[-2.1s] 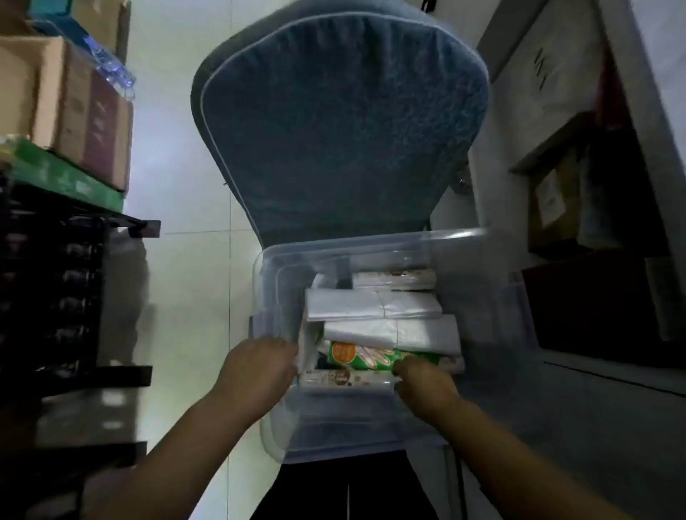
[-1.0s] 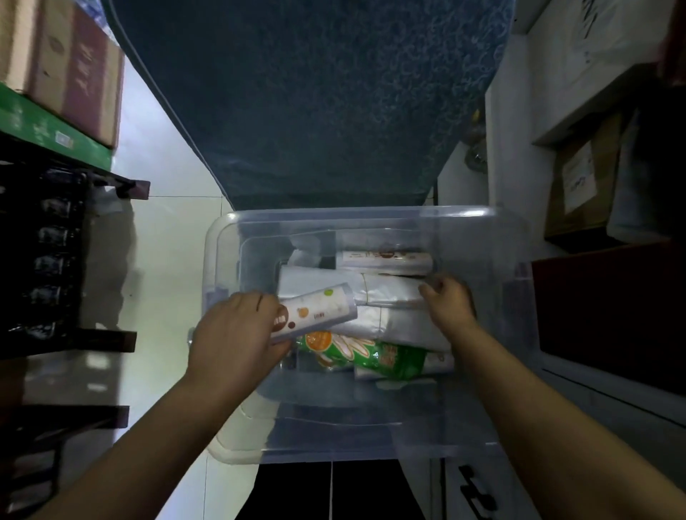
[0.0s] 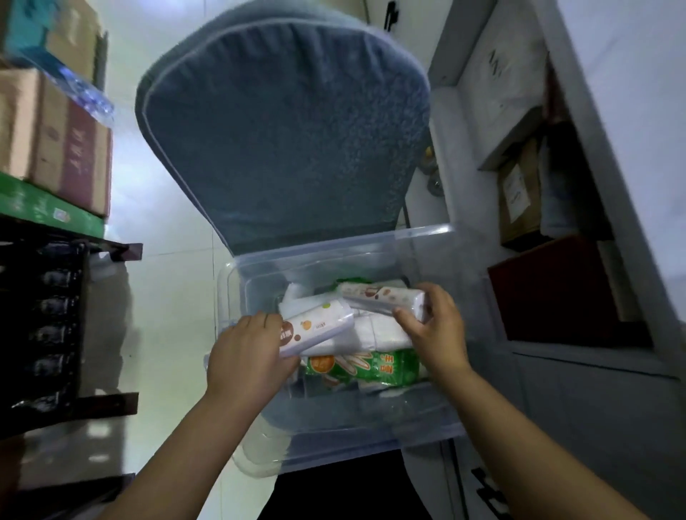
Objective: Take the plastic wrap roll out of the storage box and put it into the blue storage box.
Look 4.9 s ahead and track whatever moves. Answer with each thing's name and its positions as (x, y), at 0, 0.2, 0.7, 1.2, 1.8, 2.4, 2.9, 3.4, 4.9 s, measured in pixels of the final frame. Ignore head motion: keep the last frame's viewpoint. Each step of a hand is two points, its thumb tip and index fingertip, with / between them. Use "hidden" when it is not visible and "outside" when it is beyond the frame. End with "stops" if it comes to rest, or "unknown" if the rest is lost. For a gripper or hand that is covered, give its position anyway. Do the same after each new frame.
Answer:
white printed plastic wrap roll: (303, 330) (314, 325) (506, 355) outside outside outside outside outside hidden
white printed plastic wrap roll: (383, 298) (447, 312) outside hidden outside outside outside outside hidden
left hand: (298, 358)/(278, 326) (313, 361)/(289, 318) (480, 402)/(493, 355) outside outside outside outside outside outside
right hand: (396, 311)/(411, 292) (471, 348)/(499, 322) unknown

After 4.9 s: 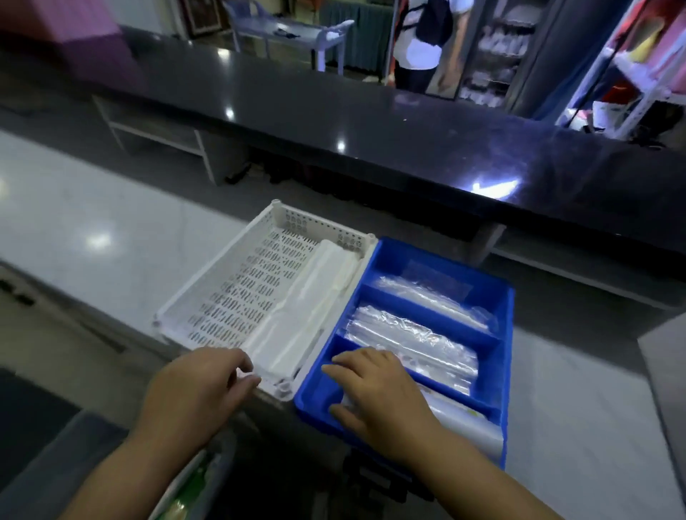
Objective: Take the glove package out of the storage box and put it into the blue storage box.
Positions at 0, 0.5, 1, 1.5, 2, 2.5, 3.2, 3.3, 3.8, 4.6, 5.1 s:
plain plastic wrap roll with cardboard core: (442, 416) (418, 399) stops
green disposable glove package: (184, 495) (184, 495) (184, 495) (184, 495) outside (86, 511) outside outside outside (17, 462) (158, 361)
green disposable glove package: hidden hidden hidden hidden outside outside outside outside outside outside (101, 356)
left hand: (255, 379)/(245, 380) outside outside outside outside outside outside outside outside outside (77, 391)/(79, 367)
right hand: (332, 419)/(324, 377) (155, 514)/(156, 502) outside outside outside outside outside outside outside outside (95, 403)/(141, 365)

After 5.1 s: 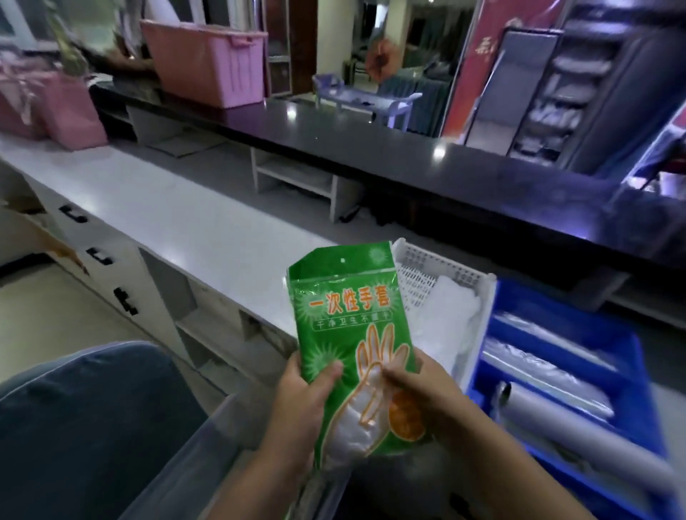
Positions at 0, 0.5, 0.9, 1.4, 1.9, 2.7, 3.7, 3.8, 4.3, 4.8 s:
green disposable glove package: (356, 359) (552, 322) (677, 298) outside (678, 286) (555, 318) (560, 308) stops
green disposable glove package: (354, 343) (550, 313) (672, 293) outside (678, 284) (554, 312) (568, 290) stops
loose clear plastic gloves: (555, 341) (555, 341) (555, 341) (569, 350) (563, 326) (575, 352) (566, 330) (568, 327) (587, 319) (569, 330)
left hand: (342, 367)/(334, 350) (511, 257)/(514, 246) (562, 318)/(567, 318) (552, 346)/(554, 324) (534, 322)/(544, 316) (503, 349)/(523, 343) (539, 307)/(543, 310) (540, 308)/(543, 309) (536, 310)/(549, 304) (525, 319)/(529, 322)
right hand: (372, 374)/(373, 355) (574, 347)/(577, 322) outside outside outside (580, 318)/(580, 305) (584, 339)/(577, 319) (595, 338)/(589, 318) (618, 327)/(621, 326) (597, 343)/(596, 330)

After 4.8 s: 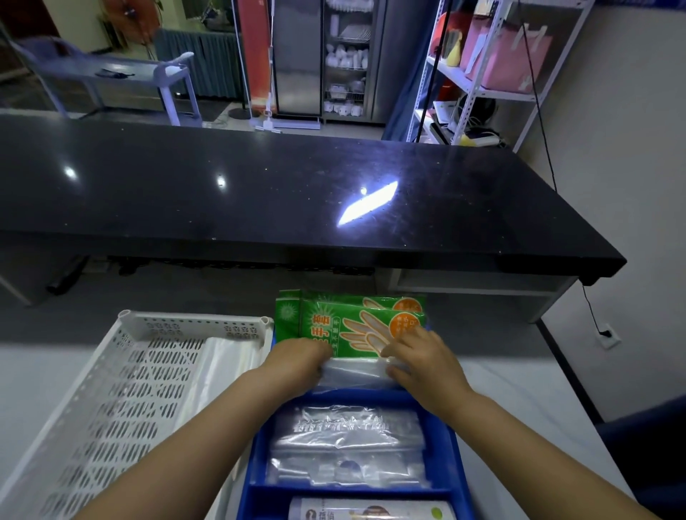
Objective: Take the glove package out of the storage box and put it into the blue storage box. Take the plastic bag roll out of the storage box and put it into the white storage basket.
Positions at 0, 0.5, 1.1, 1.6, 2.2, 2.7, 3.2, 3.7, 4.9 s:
loose clear plastic gloves: (356, 372) (367, 371) (353, 380) (370, 380) (359, 377) (357, 374) (349, 387) stops
left hand: (314, 366)/(321, 366) (332, 368)/(337, 356) (312, 364)/(313, 364) (321, 395)/(321, 380) (334, 413)/(346, 389) (340, 399)/(334, 375) (289, 414)/(285, 410) outside outside
right hand: (389, 370)/(384, 355) (402, 332)/(397, 332) (388, 371)/(387, 370) (415, 360)/(397, 346) (391, 390)/(380, 384) (389, 380)/(383, 388) (370, 380)/(359, 384) outside outside

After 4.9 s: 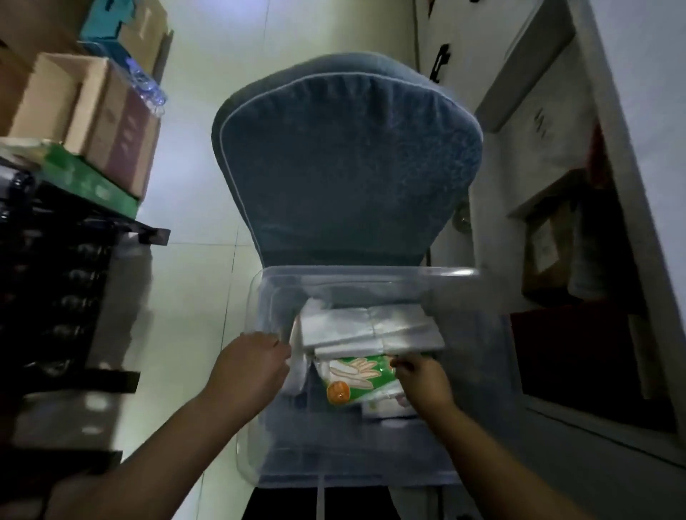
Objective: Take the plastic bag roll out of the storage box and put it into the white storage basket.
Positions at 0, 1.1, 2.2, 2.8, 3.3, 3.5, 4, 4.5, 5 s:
rubber-banded roll of white plastic bags: (364, 323) (359, 333) (294, 286) (375, 337) outside hidden outside outside outside
rubber-banded roll of white plastic bags: (381, 343) (381, 343) (369, 315) outside hidden hidden hidden hidden hidden
left hand: (266, 394)/(269, 387) (340, 343)/(331, 316) (255, 324)/(252, 319) (309, 361)/(315, 353) outside outside outside outside outside
right hand: (398, 373)/(388, 368) (363, 339)/(357, 331) (372, 318)/(376, 324) (519, 428)/(532, 446) unknown

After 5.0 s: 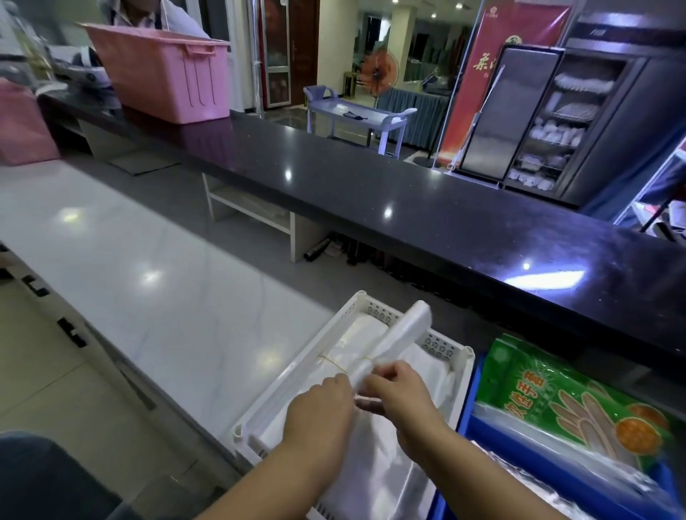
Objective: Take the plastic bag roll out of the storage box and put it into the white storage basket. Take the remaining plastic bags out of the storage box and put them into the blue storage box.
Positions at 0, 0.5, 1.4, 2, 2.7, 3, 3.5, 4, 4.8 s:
rubber-banded roll of white plastic bags: (377, 359) (344, 383) (353, 393) (350, 401) hidden hidden hidden hidden hidden
left hand: (333, 405)/(341, 384) (297, 395)/(310, 374) (360, 450)/(359, 418) (250, 501)/(258, 490) outside outside outside outside outside
right hand: (364, 385)/(368, 380) (375, 415)/(355, 404) (372, 379)/(359, 357) (348, 377)/(349, 377) outside outside outside outside outside

